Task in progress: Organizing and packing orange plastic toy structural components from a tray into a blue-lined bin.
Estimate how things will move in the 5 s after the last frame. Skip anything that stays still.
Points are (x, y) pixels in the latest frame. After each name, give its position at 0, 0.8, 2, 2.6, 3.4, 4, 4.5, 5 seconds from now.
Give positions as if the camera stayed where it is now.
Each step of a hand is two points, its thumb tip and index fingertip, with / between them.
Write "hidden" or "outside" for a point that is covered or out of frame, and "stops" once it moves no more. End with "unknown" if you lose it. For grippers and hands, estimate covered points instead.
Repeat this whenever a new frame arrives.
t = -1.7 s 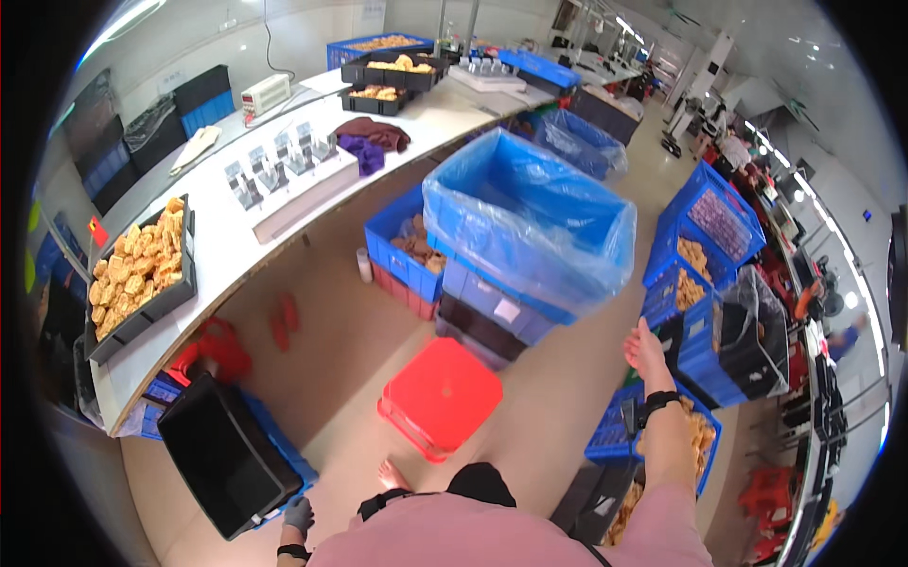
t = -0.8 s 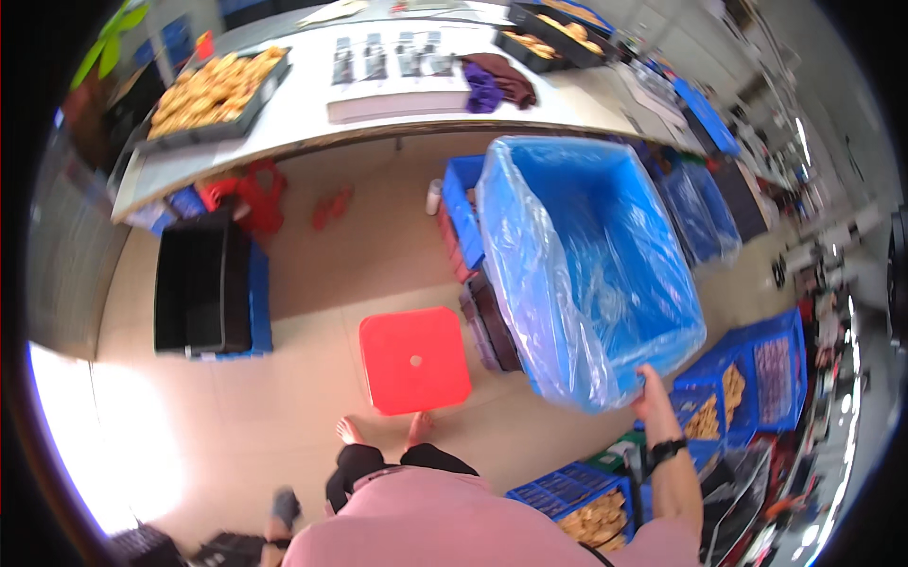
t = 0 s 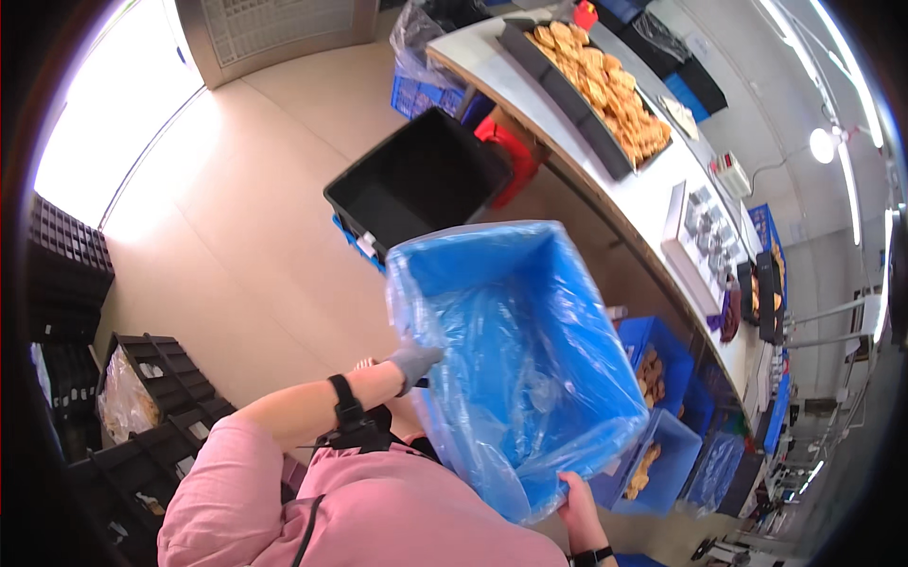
large blue plastic bin: (511, 366) (427, 167) (414, 192) (413, 196) (420, 206) (414, 195) (410, 161) (410, 161)
clear plastic liner bag: (511, 366) (428, 164) (411, 179) (414, 181) (423, 189) (415, 177) (398, 120) (394, 120)
left hand: (450, 354)/(434, 345) (365, 189)/(361, 190) (310, 171)/(319, 173) (286, 174)/(293, 180) (255, 207)/(262, 214) (298, 194)/(301, 200) (325, 134)/(323, 141) (404, 94)/(405, 114)
right hand: (563, 474)/(557, 466) (506, 234)/(504, 235) (486, 257)/(476, 270) (533, 271)/(526, 281) (558, 252)/(559, 263) (562, 240)/(566, 247) (451, 71)/(450, 49) (455, 82)/(455, 58)

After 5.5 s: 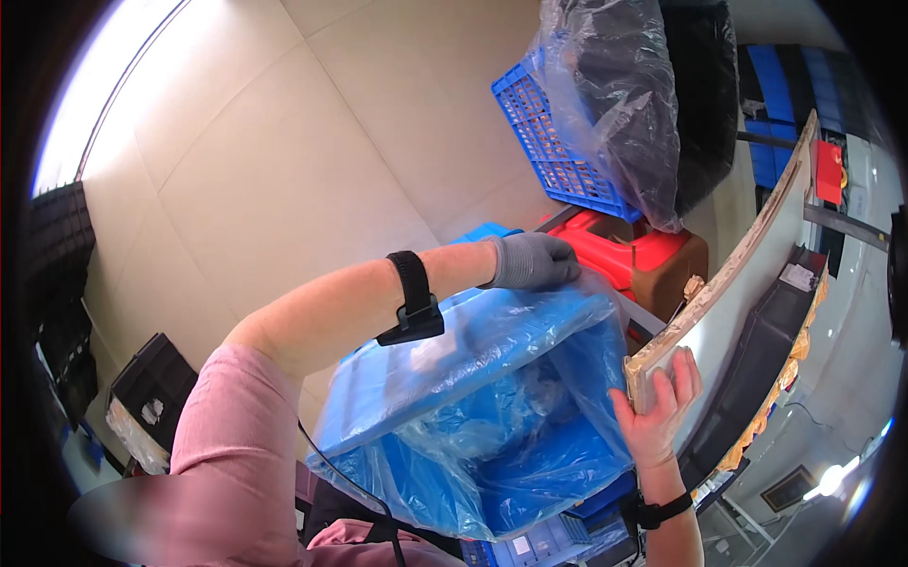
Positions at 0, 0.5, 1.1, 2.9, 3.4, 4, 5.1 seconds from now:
clear plastic liner bag: (475, 404) (480, 397) (471, 399) (458, 388) (449, 394) (442, 391) (484, 427)
left hand: (581, 272)/(569, 273) (510, 244)/(502, 239) (423, 248)/(411, 244) (307, 341)/(312, 331) (298, 347)/(303, 339) (292, 374)/(297, 365) (394, 447)/(378, 407)
right hand: (614, 389)/(655, 373) (606, 389)/(644, 375) (612, 381)/(648, 363) (382, 406)/(379, 380) (377, 491)/(376, 449) (440, 453)/(433, 438) (488, 523)/(482, 510)

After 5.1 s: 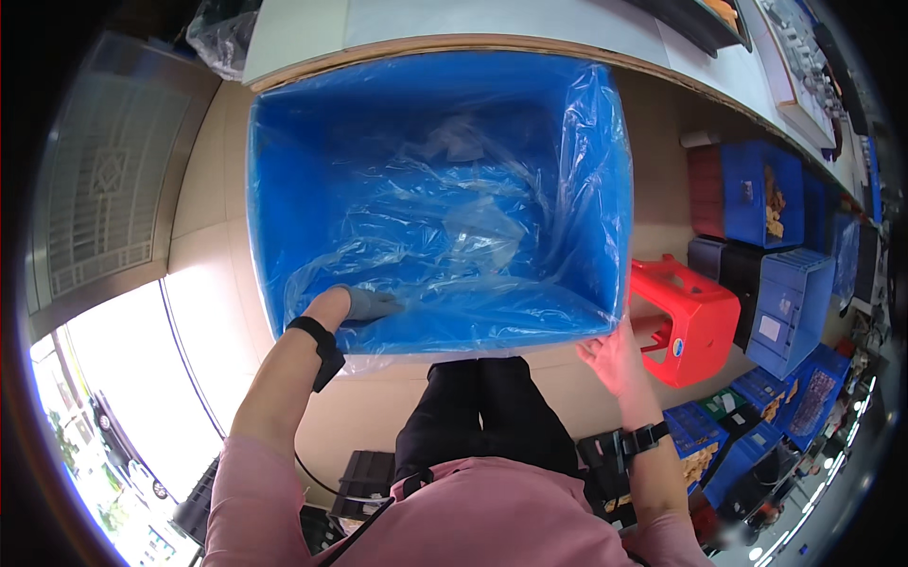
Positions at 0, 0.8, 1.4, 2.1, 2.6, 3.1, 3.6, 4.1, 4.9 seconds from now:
clear plastic liner bag: (447, 220) (459, 197) (423, 222) (421, 228) (437, 226) (445, 223) (452, 226) (447, 237) (441, 230)
left hand: (403, 311)/(390, 299) (433, 231)/(416, 199) (270, 324)/(235, 312) (290, 328)/(247, 312) (363, 236)/(354, 202) (354, 205)/(358, 177) (358, 173)/(356, 156) (364, 177)/(361, 156) (371, 215)/(374, 176)
right hand: (621, 315)/(606, 307) (608, 131)/(606, 132) (543, 156)/(536, 152) (557, 146)/(555, 142) (624, 184)/(614, 174) (389, 257)/(375, 249) (399, 291)/(377, 265) (370, 310)/(362, 301) (519, 273)/(521, 256)

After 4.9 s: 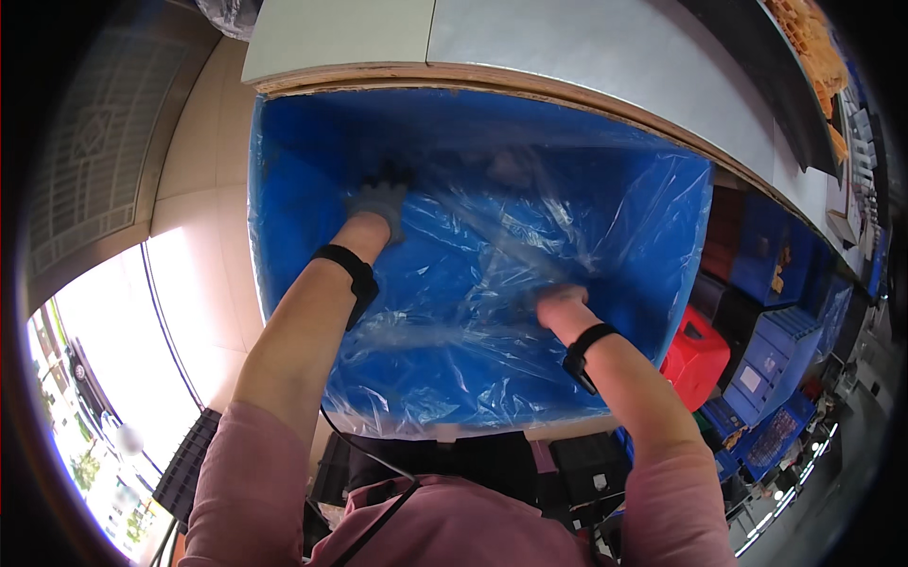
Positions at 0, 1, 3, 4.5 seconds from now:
clear plastic liner bag: (475, 262) (501, 340) (565, 291) (565, 291)
left hand: (398, 233)/(404, 183) (391, 395)/(382, 326) (793, 6)/outside unknown
right hand: (546, 315)/(548, 294) (641, 398)/(630, 395) (853, 310)/(826, 253) unknown

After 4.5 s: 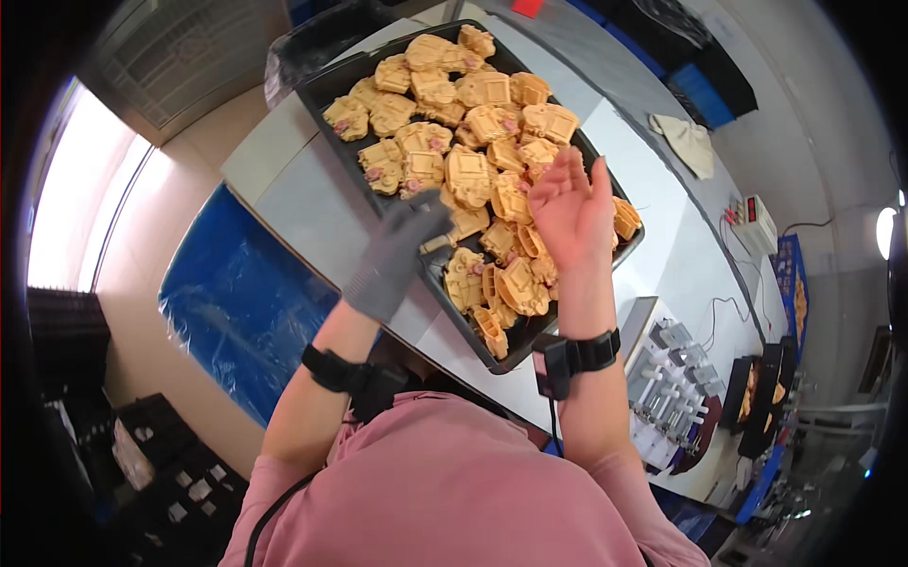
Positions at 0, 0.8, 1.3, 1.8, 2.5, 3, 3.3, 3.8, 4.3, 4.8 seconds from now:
orange plastic toy component: (522, 286) (522, 286) (522, 286) (522, 286) (522, 286) (512, 293) (528, 284) (406, 282) (402, 301) (399, 296)
orange plastic toy component: (490, 332) (490, 332) (490, 332) (490, 332) (490, 332) (490, 332) (490, 332) (496, 322) (490, 292) (463, 277)
left hand: (438, 214)/(441, 197) (565, 326)/(564, 337) (543, 354)/(553, 343) (434, 289)/(449, 273) (507, 350)/(520, 323) (403, 261)/(417, 244) (460, 278)/(464, 253) (381, 245)/(415, 253) (380, 259)/(428, 264) (386, 261)/(417, 259)
right hand: (592, 165)/(561, 161) (650, 176)/(640, 164) (638, 194)/(623, 185) (639, 206)/(610, 196) (564, 200)/(557, 196) (521, 300)/(522, 273) (536, 278)/(538, 256) (503, 338)/(503, 310) (537, 287)/(536, 273) (516, 300)/(520, 285)

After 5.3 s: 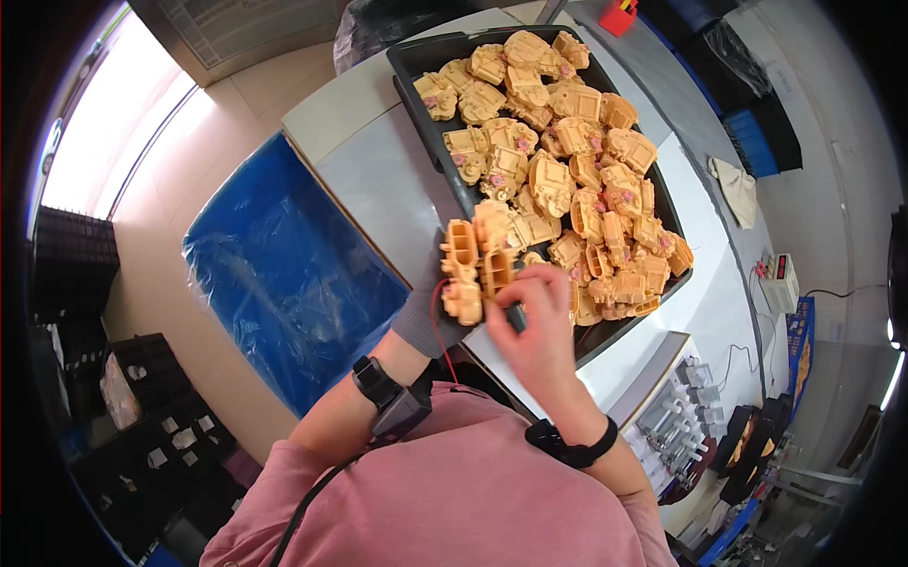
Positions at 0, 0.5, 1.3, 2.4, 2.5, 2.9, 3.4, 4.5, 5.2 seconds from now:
orange plastic toy component: (461, 269) (432, 298) (436, 318) (332, 334) (326, 337) (308, 349) (268, 344) (246, 352) (343, 301)
orange plastic toy component: (494, 252) (469, 299) (463, 302) (371, 315) (367, 320) (345, 331) (310, 328) (285, 337) (365, 308)
orange plastic toy component: hidden (566, 303) (498, 299) (414, 321) (408, 329) (386, 336) (345, 334) (315, 344) (377, 319)
orange plastic toy component: hidden hidden (592, 310) (550, 312) (491, 338) (404, 321) (333, 323) (317, 328) (385, 319)
left hand: (432, 237)/(485, 237) (425, 259)/(471, 261) (402, 283)/(448, 272) (324, 294)/(370, 279) (313, 296)/(366, 285) (300, 313)/(347, 299) (263, 311)/(331, 288) (260, 315)/(314, 296) (345, 289)/(361, 294)
right hand: (503, 304)/(515, 298) (563, 310)/(581, 283) (496, 325)/(509, 277) (571, 291)/(576, 282) (489, 301)/(509, 298) (390, 307)/(423, 303) (365, 308)/(325, 312) (342, 332)/(300, 319) (394, 330)/(396, 305)

